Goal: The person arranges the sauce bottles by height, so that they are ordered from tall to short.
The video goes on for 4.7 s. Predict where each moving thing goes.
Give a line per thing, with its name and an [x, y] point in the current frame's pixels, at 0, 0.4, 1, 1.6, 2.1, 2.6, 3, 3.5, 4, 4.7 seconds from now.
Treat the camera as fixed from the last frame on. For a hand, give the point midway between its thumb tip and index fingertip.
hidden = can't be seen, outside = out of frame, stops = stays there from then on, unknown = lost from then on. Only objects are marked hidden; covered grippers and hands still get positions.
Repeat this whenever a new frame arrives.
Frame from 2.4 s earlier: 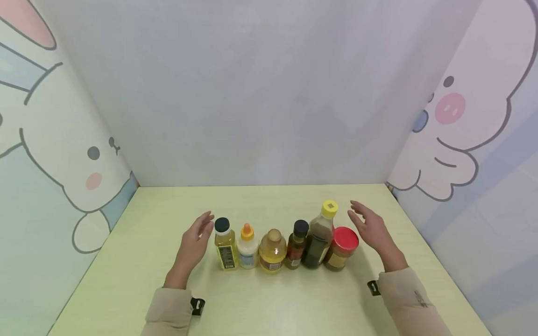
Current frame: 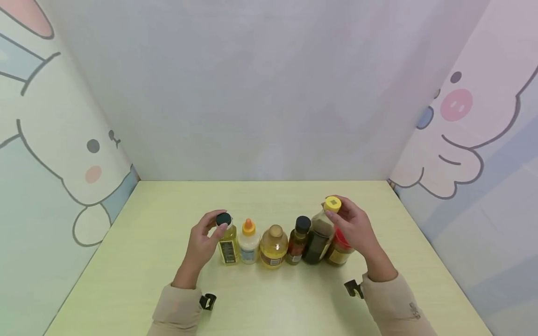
tall dark sauce bottle with yellow cap: [320, 232] [321, 233] [321, 225] [318, 216] [314, 208] [307, 203] [302, 200] [294, 197] [287, 195] [275, 191]
right hand: [329, 207] [328, 206] [327, 197] [324, 185] [318, 179] [312, 171] [306, 167] [296, 164] [286, 160] [270, 155]

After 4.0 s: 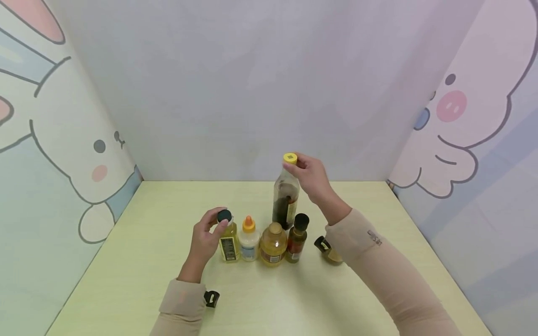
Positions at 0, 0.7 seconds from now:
tall dark sauce bottle with yellow cap: [286, 193] [274, 189]
right hand: [285, 159] [269, 154]

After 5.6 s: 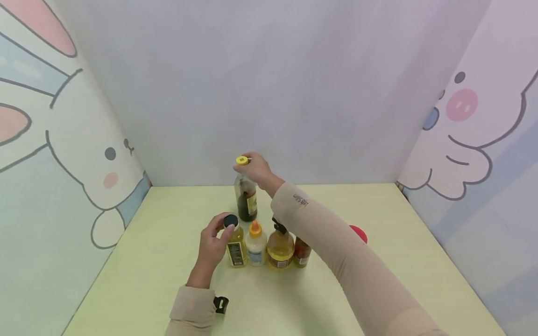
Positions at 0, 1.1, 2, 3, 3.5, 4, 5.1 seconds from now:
right hand: [237, 161] [246, 154] [264, 157] [284, 171] [294, 182] [302, 191] [311, 217]

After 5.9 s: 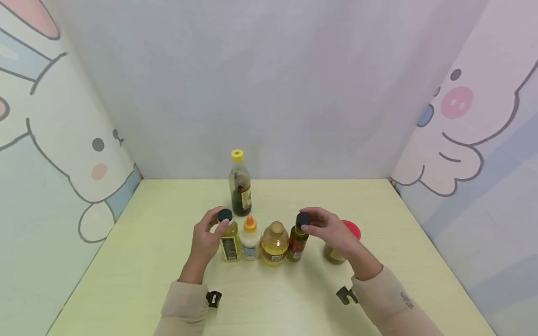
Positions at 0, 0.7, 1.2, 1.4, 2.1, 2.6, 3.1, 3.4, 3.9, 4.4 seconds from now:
square yellow oil bottle with dark cap: [230, 236] [229, 237] [228, 236] [228, 236] [228, 225] [231, 220] [235, 214] [237, 210] [242, 206] [249, 202]
left hand: [225, 218] [225, 219] [224, 217] [223, 215] [223, 202] [227, 196] [233, 191] [235, 187] [241, 184] [247, 181]

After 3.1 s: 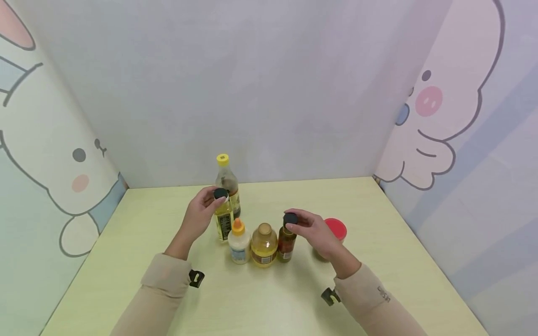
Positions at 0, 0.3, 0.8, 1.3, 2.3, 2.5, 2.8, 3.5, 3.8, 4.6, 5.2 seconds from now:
square yellow oil bottle with dark cap: [224, 217] [225, 213] [230, 209] [236, 204] [246, 199] [245, 198] stops
left hand: [221, 194] [222, 190] [228, 188] [234, 184] [244, 175] [244, 174] [246, 173] [246, 170] [246, 170] [245, 172] [240, 182]

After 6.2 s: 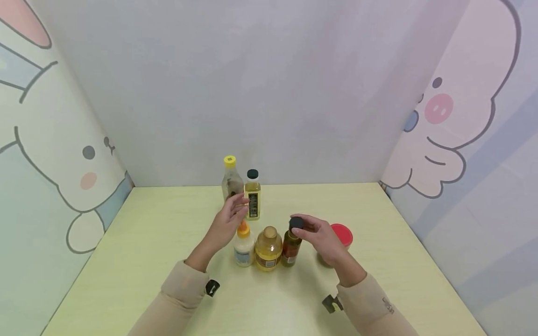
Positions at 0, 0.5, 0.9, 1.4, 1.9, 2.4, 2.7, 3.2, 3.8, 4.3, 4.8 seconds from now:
small brown bottle with black cap and red label: [292, 243] [292, 243] [291, 243] [291, 243] [291, 243] [291, 243] [292, 243] [291, 236] [291, 228] [289, 221] [286, 214]
left hand: [245, 202] [244, 214] [242, 220] [243, 227] [245, 230] stops
right hand: [292, 227] [293, 227] [292, 227] [292, 227] [292, 226] [293, 226] [293, 225] [292, 216] [292, 207] [291, 201] [287, 193]

